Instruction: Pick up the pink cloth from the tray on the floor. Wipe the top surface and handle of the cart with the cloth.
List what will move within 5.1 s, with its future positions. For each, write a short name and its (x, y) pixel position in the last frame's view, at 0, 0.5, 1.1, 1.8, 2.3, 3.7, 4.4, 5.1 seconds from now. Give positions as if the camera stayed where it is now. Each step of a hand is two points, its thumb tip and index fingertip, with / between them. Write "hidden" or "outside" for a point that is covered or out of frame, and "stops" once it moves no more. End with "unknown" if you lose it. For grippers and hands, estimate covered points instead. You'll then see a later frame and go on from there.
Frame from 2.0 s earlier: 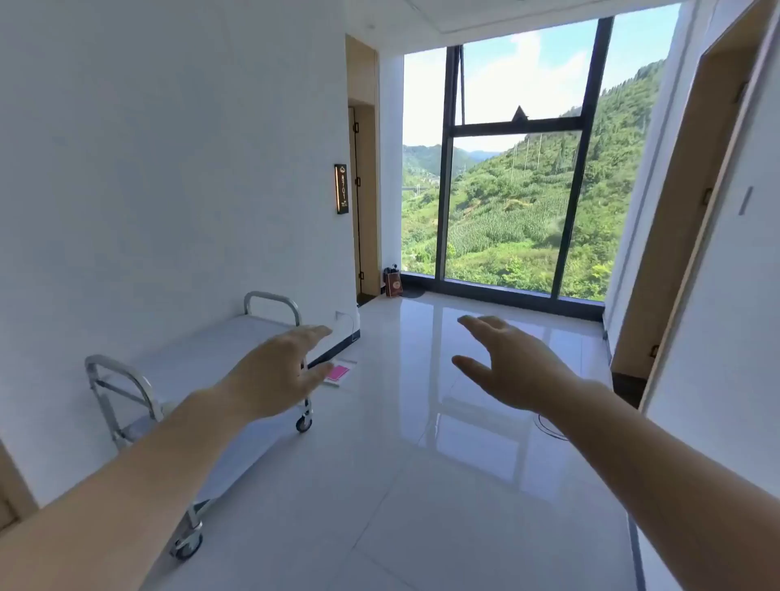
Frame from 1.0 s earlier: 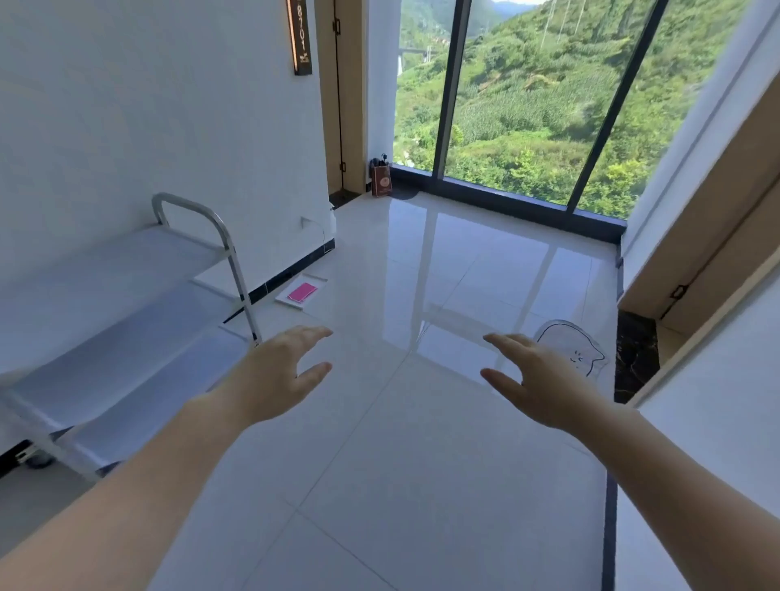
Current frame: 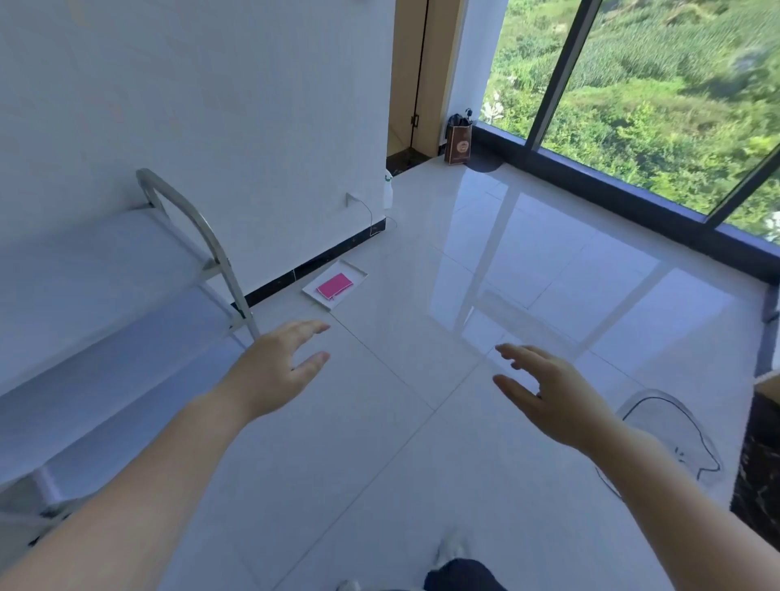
pink cloth: (335, 286) (335, 286) (335, 286) (335, 286) (335, 286) (334, 289) (299, 238) (234, 90)
left hand: (325, 351)/(329, 323) (405, 243)/(403, 226) (366, 168)/(361, 158) (366, 139)/(358, 135) (330, 157)/(322, 155) (325, 287)/(317, 284) (292, 245)/(283, 243) (219, 82)/(217, 87)
right hand: (498, 377)/(492, 345) (517, 233)/(507, 222) (418, 140)/(409, 134) (393, 115)/(383, 114) (352, 133)/(342, 136) (343, 273)/(342, 275) (301, 229)/(300, 237) (244, 59)/(237, 65)

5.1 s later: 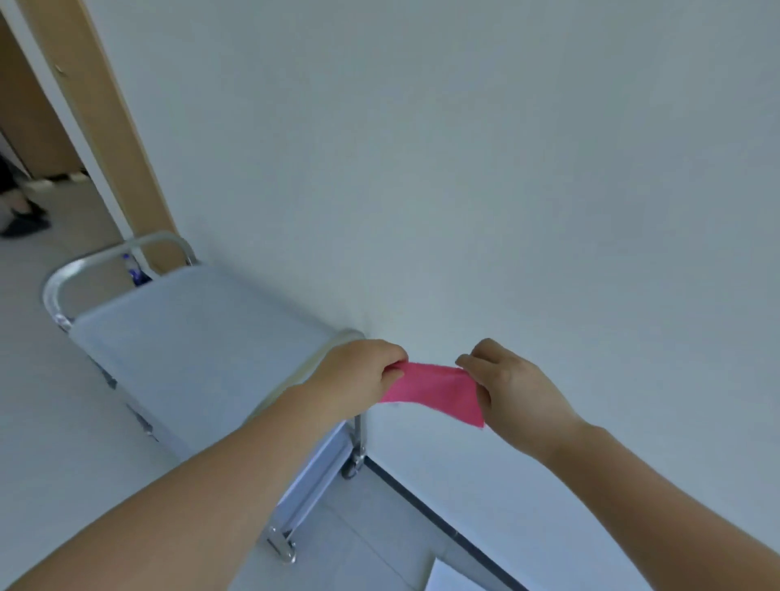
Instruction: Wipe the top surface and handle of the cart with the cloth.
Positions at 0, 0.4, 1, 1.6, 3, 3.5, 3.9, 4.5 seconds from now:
pink cloth: (435, 388) (425, 461) (199, 482) (105, 394) (220, 408) (232, 417) (217, 427) (278, 399)
left hand: (400, 366)/(401, 366) (358, 454)/(367, 447) (97, 479)/(59, 496) (33, 375)/(57, 368) (163, 375)/(182, 372) (197, 382)/(219, 373) (190, 380)/(214, 375) (191, 380)/(216, 375)
right hand: (483, 377)/(462, 371) (508, 424)/(481, 429) (288, 436)/(256, 437) (163, 370)/(141, 367) (206, 429)/(208, 409) (206, 415)/(229, 398) (190, 423)/(215, 405) (267, 387)/(289, 376)

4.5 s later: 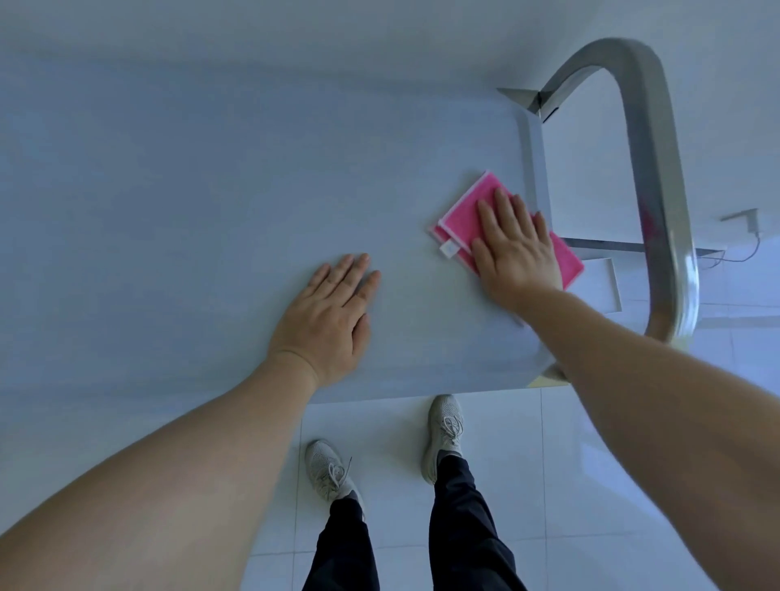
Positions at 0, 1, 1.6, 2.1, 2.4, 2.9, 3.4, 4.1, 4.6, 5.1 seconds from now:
pink cloth: (507, 244) (493, 201) (466, 326) (464, 328) (449, 273) (459, 162) (442, 136) (400, 330) (399, 340) (348, 333)
left hand: (364, 313)/(370, 275) (364, 309)/(371, 271) (365, 306)/(371, 270) (304, 302)/(305, 268) (302, 303)/(305, 267) (303, 301)/(305, 264) (302, 301)/(305, 262) (297, 298)/(306, 265) (246, 297)/(252, 268) (202, 304)/(213, 271)
right hand: (476, 238)/(484, 199) (460, 198)/(468, 160) (435, 338)/(432, 291) (434, 340)/(430, 292) (419, 282)/(417, 237) (427, 163)/(427, 122) (409, 134)/(411, 93) (368, 347)/(359, 300) (368, 355)/(357, 307) (322, 356)/(301, 309)

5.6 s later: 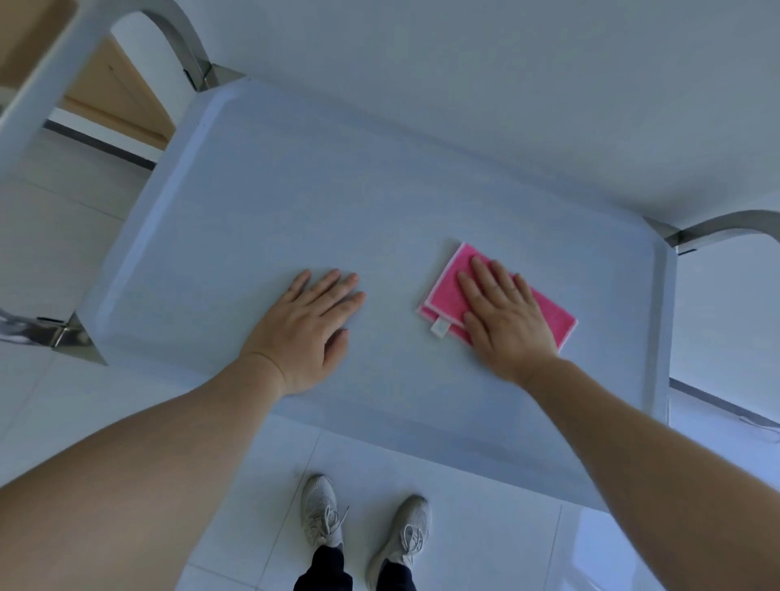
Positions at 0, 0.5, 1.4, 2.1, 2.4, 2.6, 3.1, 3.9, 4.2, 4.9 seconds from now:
pink cloth: (497, 308) (524, 222) (455, 314) (420, 406) (418, 406) (413, 407) (368, 339) (411, 173) (378, 200) (311, 358)
left hand: (342, 329)/(352, 298) (343, 327)/(353, 295) (344, 329)/(355, 292) (335, 328)/(352, 291) (244, 314)/(264, 279) (246, 306)/(263, 269) (248, 306)/(264, 267) (245, 306)/(262, 273) (242, 302)/(264, 273) (229, 289)/(248, 265)
right hand: (466, 312)/(463, 272) (494, 212)/(502, 175) (421, 322)/(417, 275) (385, 413)/(385, 362) (385, 411)/(387, 361) (377, 412)/(383, 361) (339, 345)/(336, 298) (379, 167)/(383, 129) (345, 203)/(347, 164) (281, 372)/(275, 322)

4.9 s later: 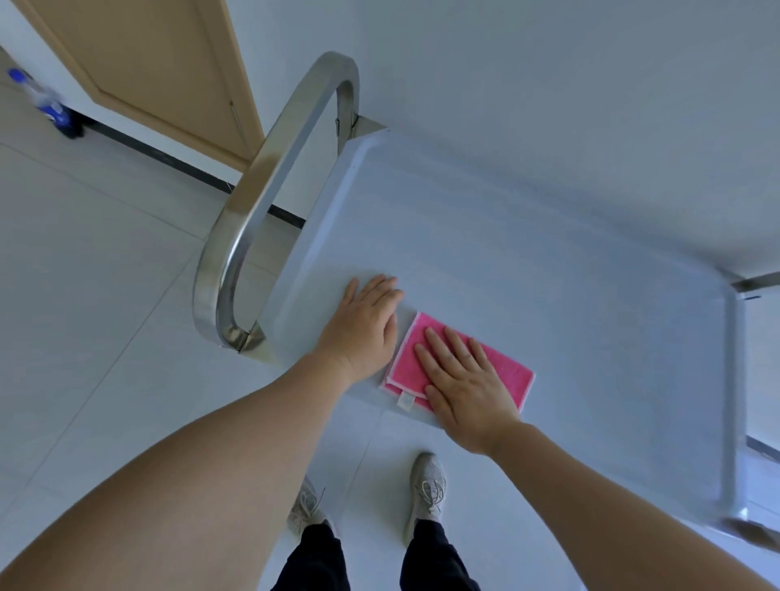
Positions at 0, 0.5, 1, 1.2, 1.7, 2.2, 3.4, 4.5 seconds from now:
pink cloth: (457, 374) (445, 350) (450, 234) (453, 200) (438, 194) (399, 164) (343, 279) (337, 368)
left hand: (390, 311)/(398, 291) (334, 335)/(346, 316) (331, 317)/(341, 307) (316, 322)/(328, 309) (315, 364)/(322, 342) (317, 356)/(323, 341) (227, 449)/(254, 420) (222, 511)/(249, 478)
right hand: (429, 385)/(422, 341) (414, 367)/(401, 327) (422, 239)/(413, 207) (424, 199)/(420, 167) (407, 188)/(410, 157) (364, 158)/(368, 128) (303, 289)/(301, 245) (329, 395)/(271, 375)

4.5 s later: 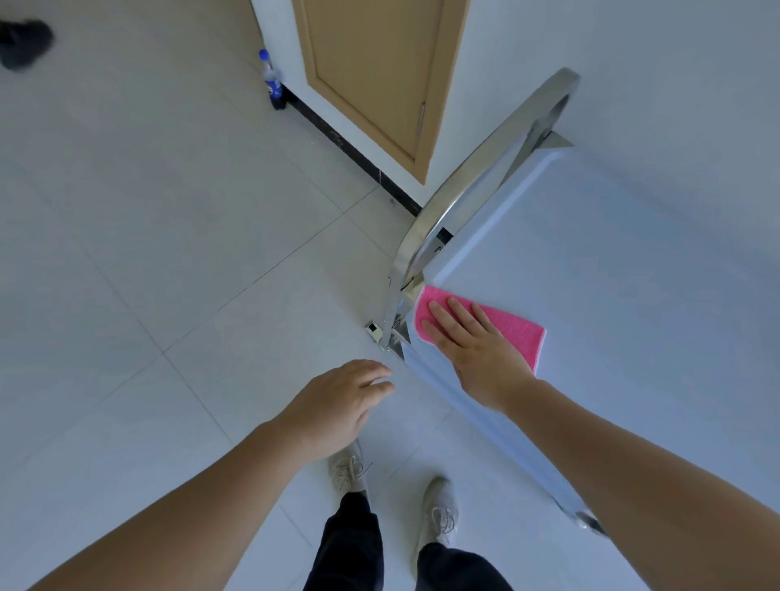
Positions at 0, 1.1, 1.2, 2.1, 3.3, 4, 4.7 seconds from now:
pink cloth: (479, 331) (457, 325) (470, 337) (582, 433) outside outside outside
left hand: (360, 404)/(387, 388) (369, 470)/(391, 452) (376, 478)/(397, 460) (476, 540)/(497, 526) outside outside unknown
right hand: (457, 356)/(429, 314) (437, 347)/(411, 312) (452, 360)/(427, 324) (562, 452)/(531, 412) outside outside outside

